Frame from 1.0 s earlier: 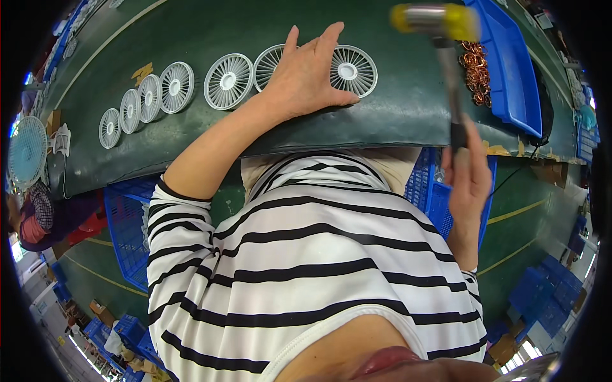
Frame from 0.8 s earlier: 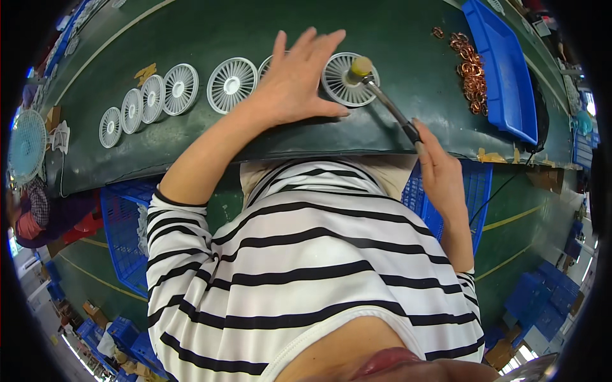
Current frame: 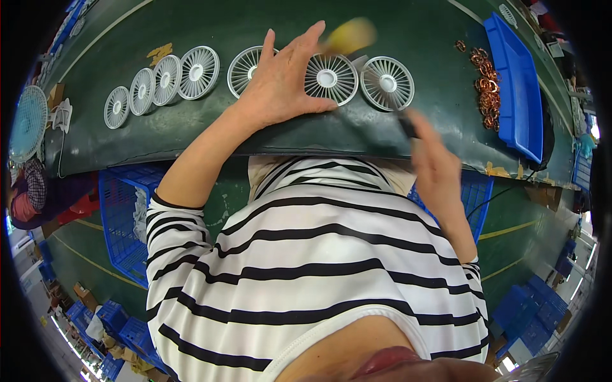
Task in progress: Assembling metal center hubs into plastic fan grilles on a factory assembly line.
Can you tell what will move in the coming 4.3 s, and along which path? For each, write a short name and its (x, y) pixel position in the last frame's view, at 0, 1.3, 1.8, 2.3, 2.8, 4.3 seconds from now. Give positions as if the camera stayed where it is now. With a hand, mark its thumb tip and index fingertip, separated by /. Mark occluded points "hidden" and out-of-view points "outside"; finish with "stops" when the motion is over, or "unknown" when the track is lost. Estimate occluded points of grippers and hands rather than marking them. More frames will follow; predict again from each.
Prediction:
yellow-headed mallet: (378, 84) (355, 50) (274, 86) (282, 85) (271, 62) (205, 100)
white round fan grille: (328, 78) (364, 40) stops
white round fan grille: (197, 73) (223, 79) (234, 81) (242, 51) stops
white round fan grille: (166, 79) (166, 79) (166, 79) (197, 80) (213, 79) (213, 79)
white round fan grille: (117, 107) (117, 107) (117, 107) (117, 107) (117, 107) (173, 103)
left hand: (327, 109)/(321, 28) (244, 99)/(219, 33) (257, 103)/(213, 40) (218, 99)/(184, 46) (212, 102)/(158, 55) (197, 116)/(141, 86)
right hand: (414, 145)/(413, 114) (402, 107)/(394, 80) (334, 109)/(320, 85) (334, 109)/(322, 89) (319, 91)/(308, 71) (254, 106)/(244, 89)

